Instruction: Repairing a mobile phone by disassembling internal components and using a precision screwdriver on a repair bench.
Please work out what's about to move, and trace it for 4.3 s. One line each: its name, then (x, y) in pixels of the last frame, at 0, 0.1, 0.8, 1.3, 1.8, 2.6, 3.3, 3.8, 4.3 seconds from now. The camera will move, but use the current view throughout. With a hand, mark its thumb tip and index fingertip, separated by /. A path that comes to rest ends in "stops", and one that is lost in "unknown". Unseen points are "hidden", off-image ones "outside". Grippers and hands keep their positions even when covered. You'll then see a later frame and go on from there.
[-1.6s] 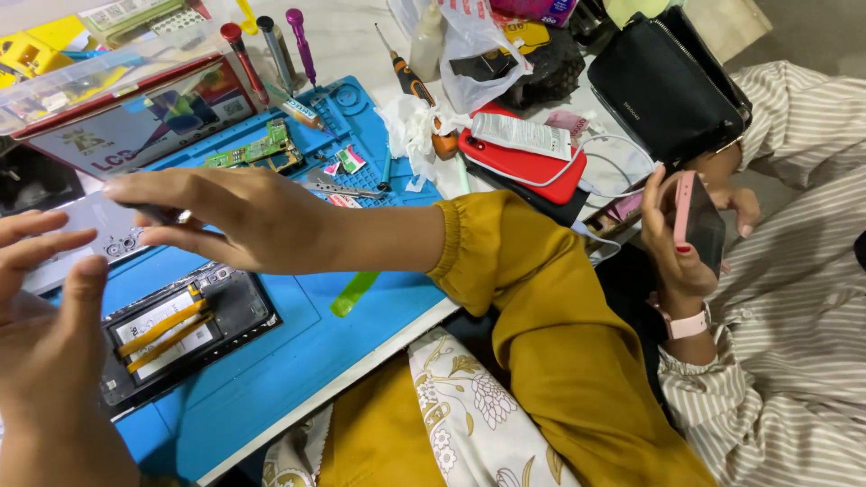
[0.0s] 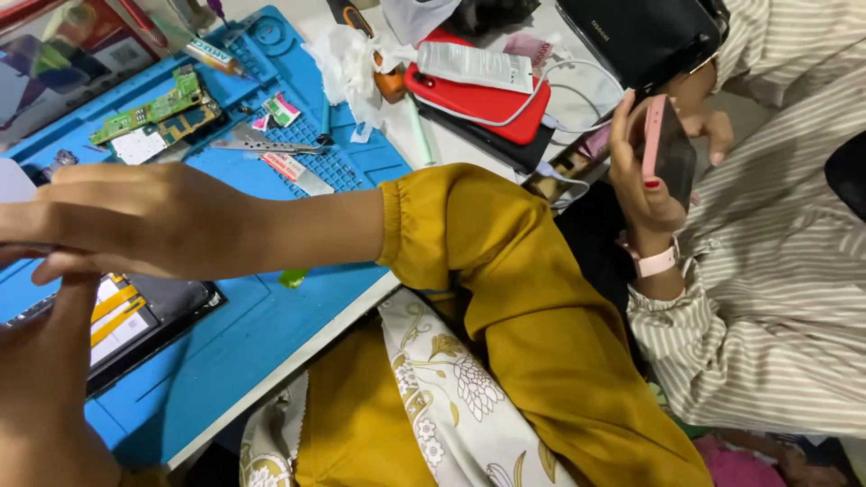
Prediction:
silver precision screwdriver with black cap: (27, 249) (17, 249) outside outside outside outside outside stops
pink banknotes: (528, 51) (528, 51) (529, 48) (564, 8) (563, 43) outside (671, 53) (594, 151) hidden
right hand: (34, 265)/outside (44, 287)/outside (543, 63)/(511, 43) outside (590, 17)/outside (690, 9)/outside (683, 62)/(687, 56) (594, 149)/(583, 142) (598, 182)/(600, 194)

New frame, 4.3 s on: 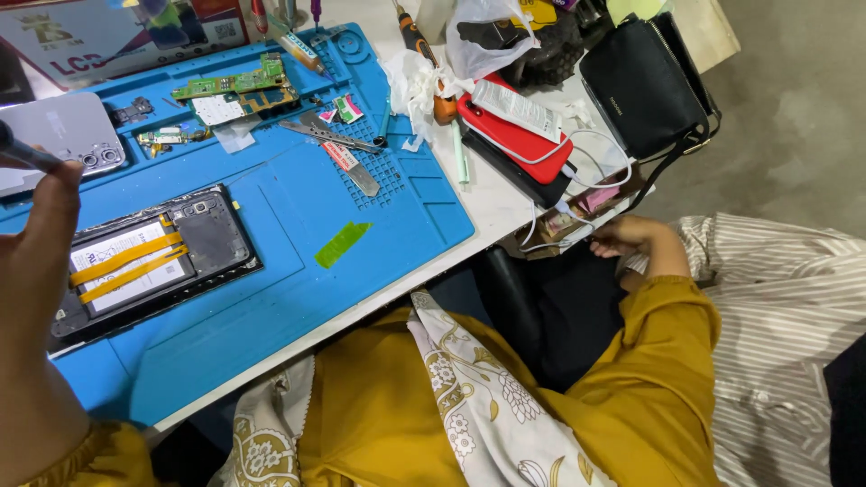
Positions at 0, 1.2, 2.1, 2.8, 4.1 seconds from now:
silver precision screwdriver with black cap: (28, 154) (92, 162) (198, 102) (180, 114) (104, 153)
left hand: (82, 168)/(38, 144) (102, 163)/(55, 145) (144, 177)/(129, 154) (159, 185)/(162, 180) (103, 222)/(131, 217)
right hand: (590, 235)/(589, 247) (393, 181)/(401, 129) (201, 112)/(203, 38) (188, 132)/(175, 70) (124, 174)/(75, 112)

